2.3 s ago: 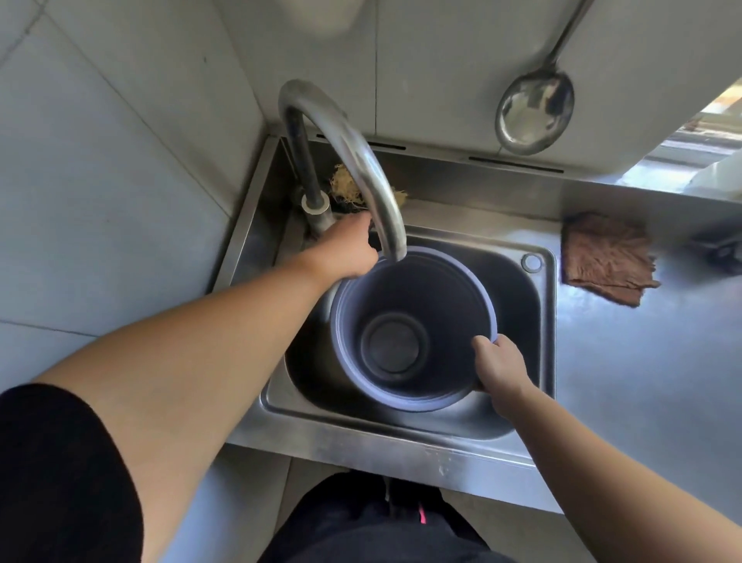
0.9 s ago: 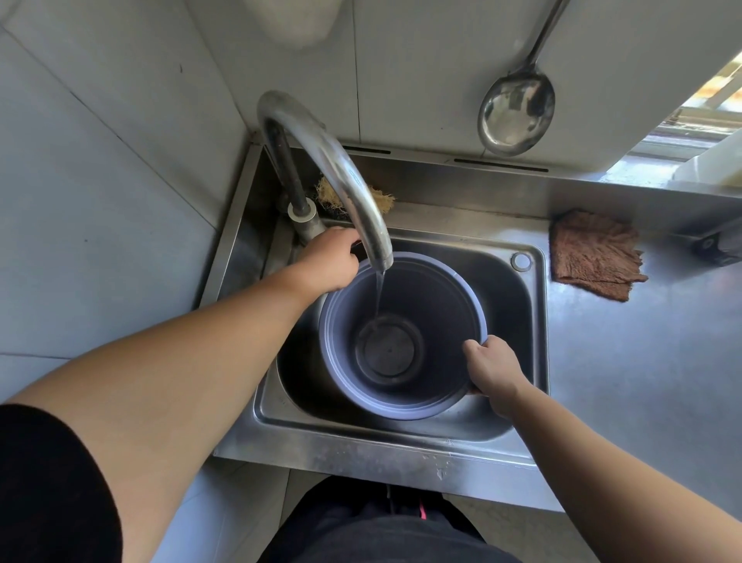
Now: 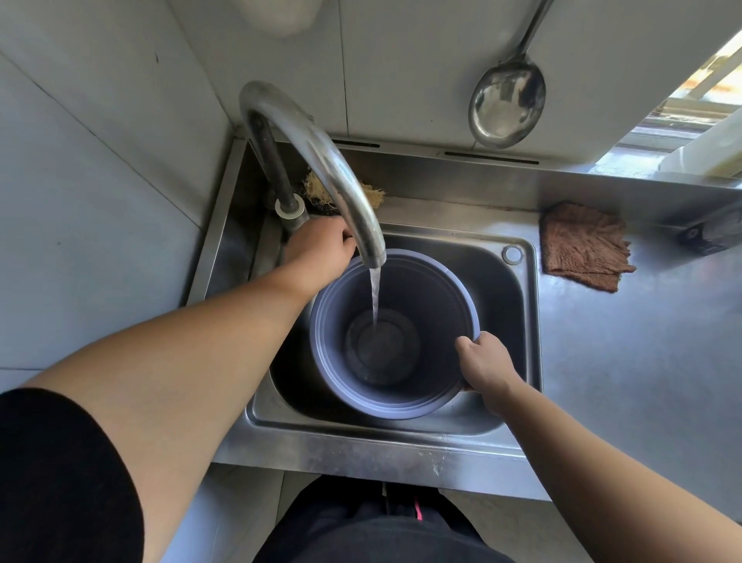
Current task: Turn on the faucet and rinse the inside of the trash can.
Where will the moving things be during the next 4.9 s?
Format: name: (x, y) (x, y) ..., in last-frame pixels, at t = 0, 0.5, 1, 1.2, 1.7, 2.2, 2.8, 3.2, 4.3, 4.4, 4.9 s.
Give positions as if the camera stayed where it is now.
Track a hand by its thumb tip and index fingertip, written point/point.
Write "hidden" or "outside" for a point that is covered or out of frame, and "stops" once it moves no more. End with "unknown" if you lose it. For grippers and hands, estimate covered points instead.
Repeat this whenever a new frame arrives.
gray-purple ribbed trash can: (394, 333) (395, 333) (395, 333) (394, 333) (393, 334) (394, 334) (404, 337) (404, 309) (426, 331) (413, 320) (417, 340)
left hand: (349, 238)/(347, 243) (352, 235)/(346, 243) (351, 238)/(346, 244) (354, 235)/(345, 245) (351, 232)/(342, 240) (341, 215)/(329, 230) (324, 280)/(333, 295) (319, 251)/(329, 266) (333, 286)/(349, 300) (320, 276)/(337, 291) (322, 305)/(343, 319)
right hand: (465, 348)/(470, 359) (464, 348)/(473, 356) (464, 348)/(471, 358) (463, 347)/(466, 359) (463, 346)/(464, 358) (464, 347)/(464, 358) (500, 316)/(474, 340) (494, 287)/(483, 310) (516, 290)/(519, 325) (505, 278)/(509, 314) (503, 294)/(510, 327)

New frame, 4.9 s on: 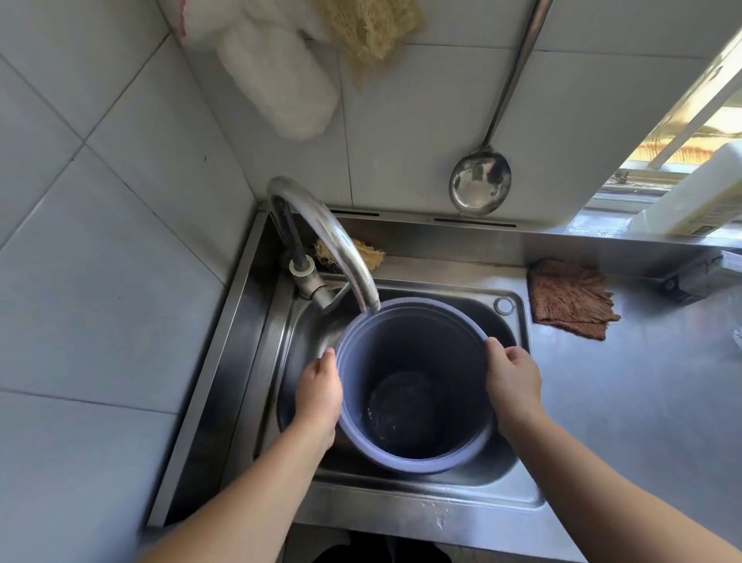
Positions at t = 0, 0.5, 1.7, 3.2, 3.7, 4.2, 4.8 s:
gray-purple ribbed trash can: (415, 384) (415, 380) (439, 389) (486, 413) (472, 420) (465, 433) (474, 431)
left hand: (328, 351)/(347, 365) (328, 344)/(345, 356) (337, 359)/(351, 370) (383, 391)/(394, 387) (375, 414)/(386, 410) (375, 433)/(390, 425) (379, 435)/(387, 435)
right hand: (492, 340)/(500, 371) (494, 338)/(503, 370) (519, 342)/(525, 367) (497, 292)/(499, 293) (462, 300)/(458, 301) (437, 309)/(433, 313) (434, 303)/(431, 309)

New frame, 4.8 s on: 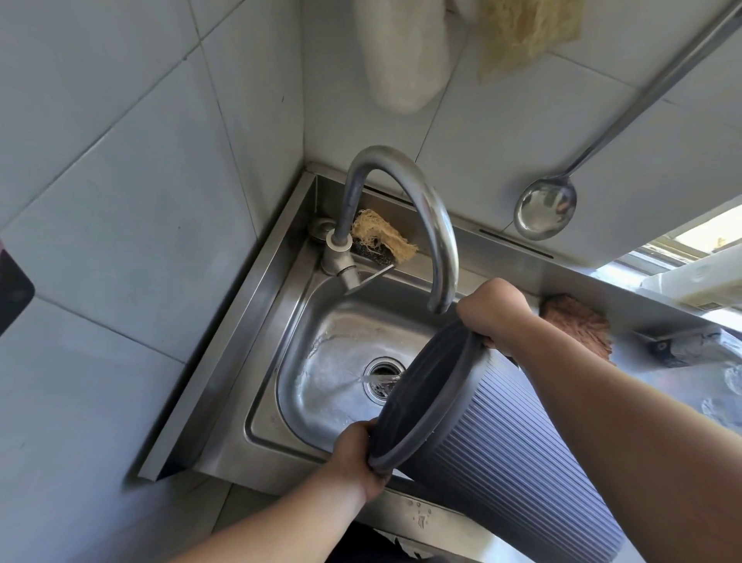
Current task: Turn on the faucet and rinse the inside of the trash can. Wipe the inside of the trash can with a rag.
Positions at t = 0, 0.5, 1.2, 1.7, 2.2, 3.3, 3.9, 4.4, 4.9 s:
gray-purple ribbed trash can: (493, 447) (505, 454) (512, 456) (506, 447) (449, 379) (415, 393) (424, 388) (420, 402) (421, 383)
brown rag: (577, 325) (577, 325) (577, 325) (577, 325) (577, 325) (579, 327) (586, 341) (454, 311) (383, 325)
right hand: (477, 314)/(476, 320) (471, 316)/(471, 324) (477, 319)/(477, 328) (485, 311)/(484, 322) (516, 300)/(515, 309) (555, 325)/(592, 327) (568, 325)/(571, 325) (438, 307)/(437, 288) (388, 343)/(368, 321)

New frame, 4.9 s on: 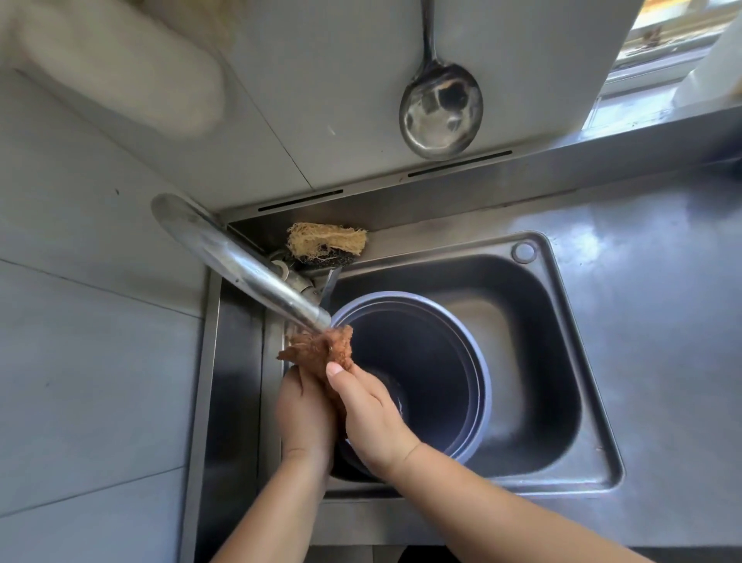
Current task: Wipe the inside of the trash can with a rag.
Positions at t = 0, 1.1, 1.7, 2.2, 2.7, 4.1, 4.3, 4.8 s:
gray-purple ribbed trash can: (412, 381) (422, 366) (403, 384) (399, 391) (411, 403) (397, 420) (403, 414) (394, 408)
brown rag: (321, 351) (367, 310) (369, 437) (437, 336) (435, 366) (376, 371) (409, 347) (356, 369)
left hand: (316, 356)/(333, 367) (312, 358)/(338, 373) (315, 346)/(331, 378) (315, 351)/(330, 389) (336, 356)/(346, 390) (309, 384)/(318, 421) (308, 384)/(320, 412) (304, 387)/(320, 418)
right hand: (329, 369)/(306, 353) (356, 276)/(355, 319) (374, 451)/(373, 440) (448, 371)/(421, 339) (422, 405)/(424, 363) (396, 348)/(376, 338) (396, 348)/(393, 352) (330, 408)/(345, 375)

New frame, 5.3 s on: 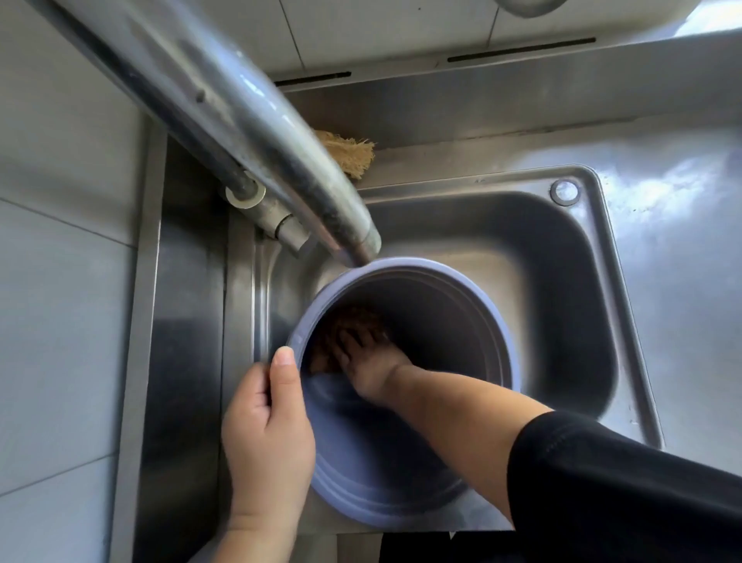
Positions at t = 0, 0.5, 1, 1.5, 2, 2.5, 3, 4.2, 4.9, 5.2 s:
gray-purple ribbed trash can: (401, 391) (447, 380) (454, 375) (466, 378) (465, 389) (485, 387) (495, 389) (459, 371) (465, 380) (450, 379)
brown rag: (344, 331) (402, 348) (389, 417) (360, 376) (374, 333) (390, 360) (419, 412) (698, 219) (603, 164) (610, 175)
left hand: (276, 357)/(292, 390) (326, 342)/(330, 393) (335, 339)/(337, 387) (351, 336)/(360, 390) (351, 340)/(349, 398) (376, 334)/(369, 394) (387, 326)/(394, 374) (343, 296)/(349, 348) (345, 314)/(354, 372) (330, 324)/(348, 373)
right hand: (349, 361)/(333, 334) (378, 375)/(384, 343) (376, 398)/(378, 396) (334, 358)/(331, 370) (384, 345)/(383, 311) (349, 383)/(356, 396) (385, 395)/(370, 402) (720, 245)/(693, 262) (573, 215)/(600, 165) (606, 340)/(625, 349)

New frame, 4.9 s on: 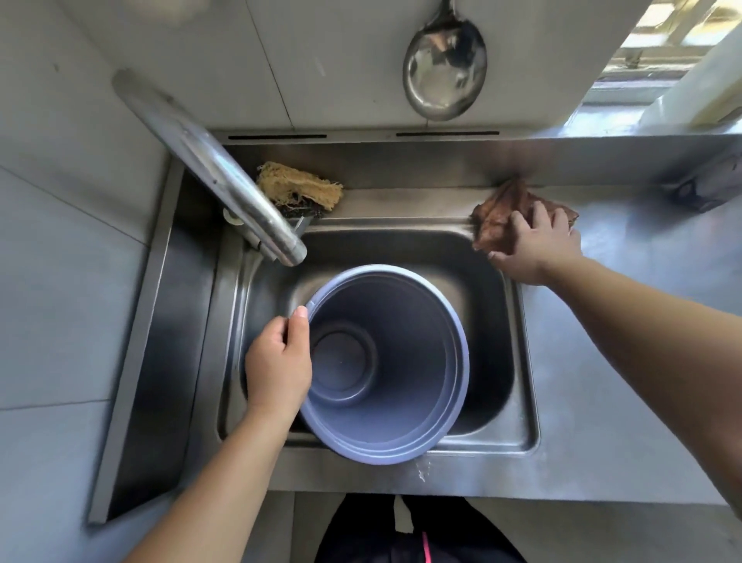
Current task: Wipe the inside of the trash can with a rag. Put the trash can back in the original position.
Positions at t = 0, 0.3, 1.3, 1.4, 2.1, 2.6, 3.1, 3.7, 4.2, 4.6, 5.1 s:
gray-purple ribbed trash can: (380, 363) (372, 364) (416, 402) (449, 419) outside outside outside outside outside outside outside
left hand: (298, 307)/(299, 350) (285, 313)/(296, 353) (383, 321)/(340, 348) (417, 327)/(369, 355) outside outside outside outside outside outside outside
right hand: (489, 254)/(514, 218) (486, 344)/(501, 353) outside outside outside outside outside outside outside outside outside

